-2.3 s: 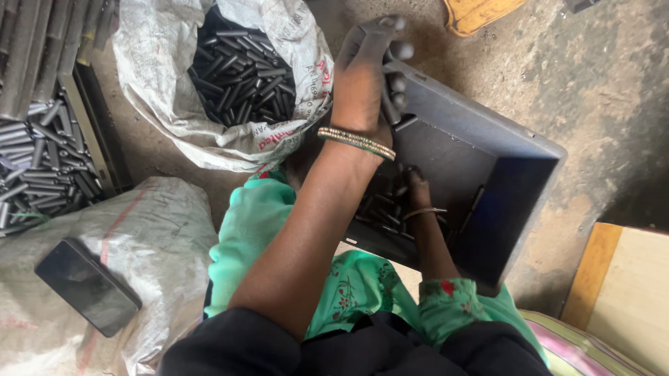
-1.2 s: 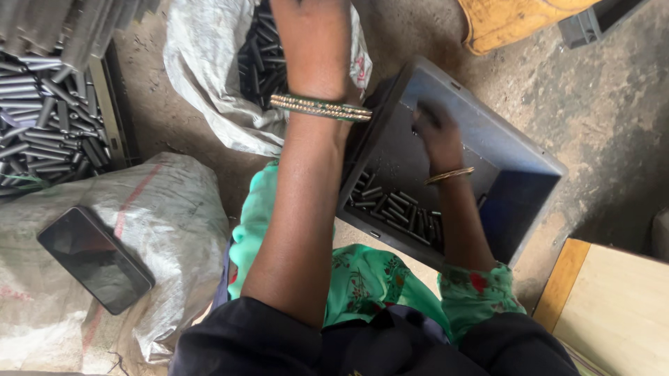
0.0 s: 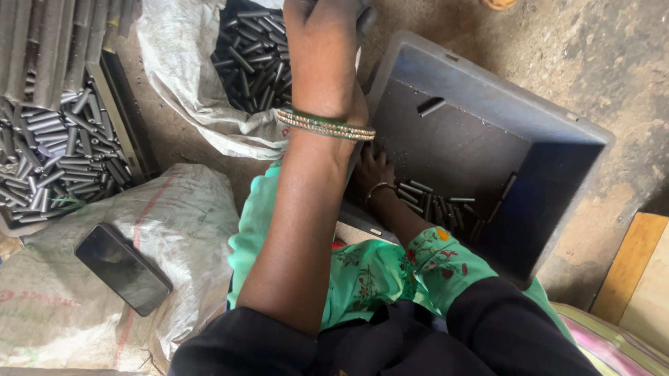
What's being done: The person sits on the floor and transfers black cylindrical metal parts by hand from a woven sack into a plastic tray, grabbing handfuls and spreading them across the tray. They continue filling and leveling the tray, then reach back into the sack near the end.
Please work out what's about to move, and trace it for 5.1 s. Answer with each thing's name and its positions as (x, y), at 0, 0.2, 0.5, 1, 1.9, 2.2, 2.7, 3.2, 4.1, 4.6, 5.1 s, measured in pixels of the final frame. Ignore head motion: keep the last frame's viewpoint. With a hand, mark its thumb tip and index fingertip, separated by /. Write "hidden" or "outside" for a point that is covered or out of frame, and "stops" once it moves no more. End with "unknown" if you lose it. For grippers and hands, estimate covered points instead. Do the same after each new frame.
handful of black metal cylinders: hidden hidden hidden hidden hidden hidden hidden (402, 179) (473, 147) hidden hidden
left hand: outside outside outside outside outside outside outside outside outside outside (365, 2)/(358, 6)
right hand: (356, 170)/(357, 160) (362, 157)/(364, 146) (425, 150)/(415, 152) (436, 137)/(422, 134) (374, 140)/(380, 140) (361, 83)/(368, 64) (404, 202)/(406, 160) (396, 189)/(395, 168) (552, 152)/(487, 112) (381, 75)/(368, 26) (427, 226)/(465, 188)

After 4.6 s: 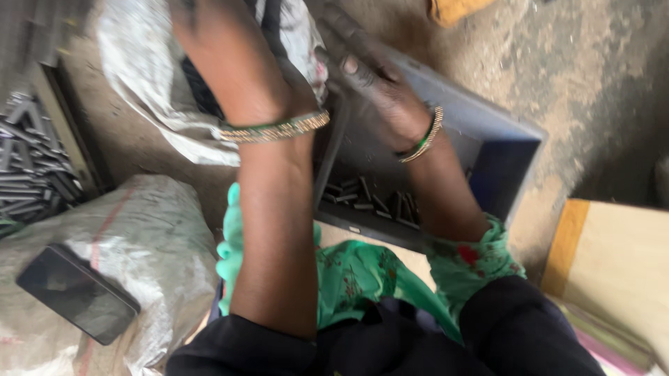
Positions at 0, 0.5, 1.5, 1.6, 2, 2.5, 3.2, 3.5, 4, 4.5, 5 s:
handful of black metal cylinders: hidden hidden hidden hidden hidden (417, 124) (408, 64) hidden hidden hidden hidden
left hand: outside (339, 10)/(332, 13) (436, 58)/(435, 45) (440, 60)/(439, 46) (453, 109)/(442, 97) (424, 121)/(418, 110) (397, 29)/(406, 32) outside (419, 34)/(408, 14) (421, 67)/(408, 55) (418, 117)/(404, 111)
right hand: (359, 76)/(341, 33) (395, 225)/(427, 187) (380, 205)/(388, 183) (386, 192)/(389, 177) (416, 165)/(420, 162) (425, 163)/(430, 157) (412, 154)/(428, 143) (350, 88)/(377, 43) (368, 189)/(398, 179) (323, 175)/(333, 158) (380, 164)/(396, 155)

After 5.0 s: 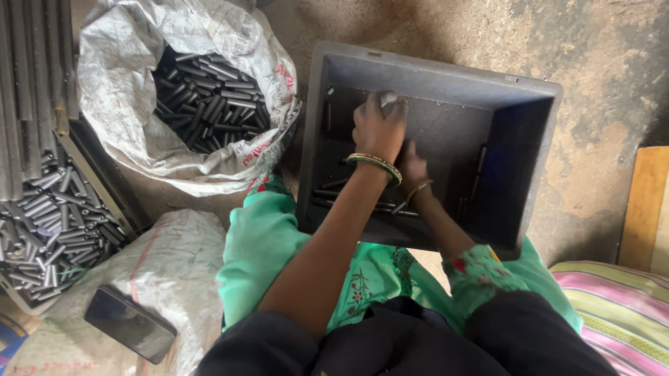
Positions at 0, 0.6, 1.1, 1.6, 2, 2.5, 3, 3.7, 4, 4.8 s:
grey-blue plastic crate: (429, 150) (429, 150) (429, 150) (429, 150) (429, 150) (429, 150) (429, 150) (413, 160) (418, 147) (416, 160)
left hand: (402, 104)/(391, 100) (391, 74)/(397, 86) (375, 52)/(377, 52) (372, 46)/(373, 49) (365, 48)/(366, 49) (282, 16)/(278, 8) (106, 16)/(71, 6) (352, 83)/(335, 65) (256, 37)/(248, 20) (400, 89)/(401, 79)
right hand: (389, 156)/(405, 143) (373, 153)/(373, 150) (338, 189)/(339, 183) (326, 203)/(329, 192) (325, 202)/(329, 189) (419, 140)/(376, 141) (252, 36)/(234, 5) (395, 254)/(391, 224) (417, 212)/(392, 187) (432, 156)/(446, 118)

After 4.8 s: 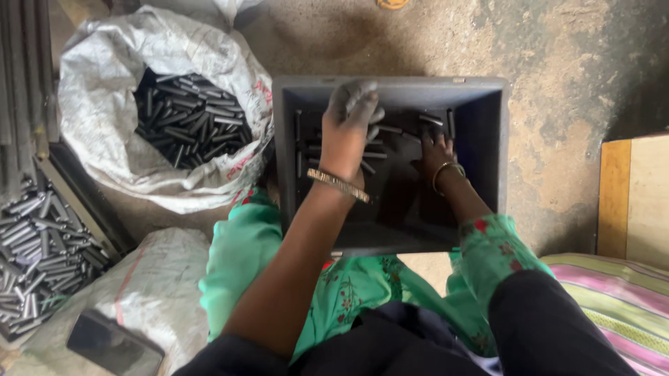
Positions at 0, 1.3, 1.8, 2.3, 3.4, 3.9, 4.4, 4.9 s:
handful of black metal cylinders: hidden (370, 127) (312, 89) (197, 42) hidden hidden hidden hidden
handful of black metal cylinders: hidden hidden (383, 144) (354, 113) hidden hidden hidden hidden
handful of black metal cylinders: hidden hidden hidden hidden hidden (339, 125) (362, 148) hidden
left hand: (372, 97)/(372, 87) (360, 86)/(369, 91) (304, 62)/(304, 49) (207, 64)/(184, 18) (273, 41)/(227, 6) (288, 50)/(247, 15) (252, 23)/outside (77, 47)/(88, 49)
right hand: (412, 161)/(422, 124) (376, 153)/(376, 124) (372, 154)/(381, 132) (391, 92)/(353, 86) (327, 143)/(337, 107) (326, 147)/(322, 123) (408, 119)/(356, 119) (235, 116)/(233, 41)

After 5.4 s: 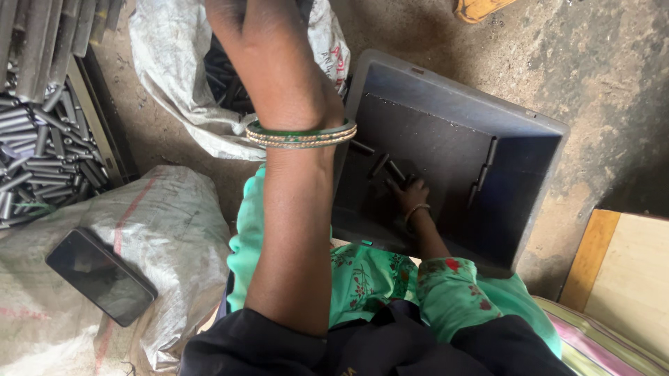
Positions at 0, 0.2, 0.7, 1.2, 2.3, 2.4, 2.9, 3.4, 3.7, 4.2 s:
handful of black metal cylinders: (389, 169) (391, 163) (404, 160) hidden hidden hidden hidden (379, 131) hidden hidden
right hand: (386, 175)/(419, 173) (371, 166)/(407, 157) (401, 143)/(390, 147) (372, 149)/(372, 140) (337, 132)/(352, 124) (339, 137)/(354, 132) (345, 139)/(359, 136) (370, 135)/(373, 125) (299, 71)/(339, 14) (450, 179)/(482, 181)

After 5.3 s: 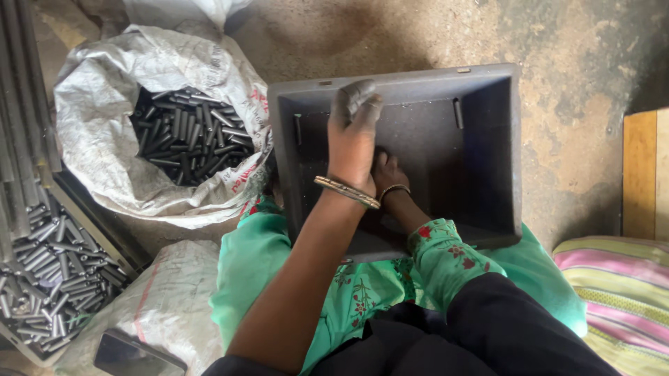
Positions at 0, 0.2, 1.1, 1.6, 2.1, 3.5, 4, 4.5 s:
grey-blue plastic crate: (397, 162) (397, 162) (397, 162) (397, 162) (397, 162) (437, 91) hidden hidden
handful of black metal cylinders: hidden hidden (234, 104) (184, 119) (156, 124) hidden hidden hidden
left hand: (379, 99)/(373, 85) (383, 115)/(372, 106) (195, 62)/(198, 55) (130, 82)/(139, 72) (105, 100)/(109, 86) (116, 90)/(106, 83) (128, 86)/(118, 77) (236, 67)/(220, 57)
right hand: (369, 166)/(386, 153) (367, 159)/(392, 145) (422, 126)/(444, 113) (301, 127)/(301, 101) (324, 159)/(325, 136) (495, 114)/(499, 69) unknown

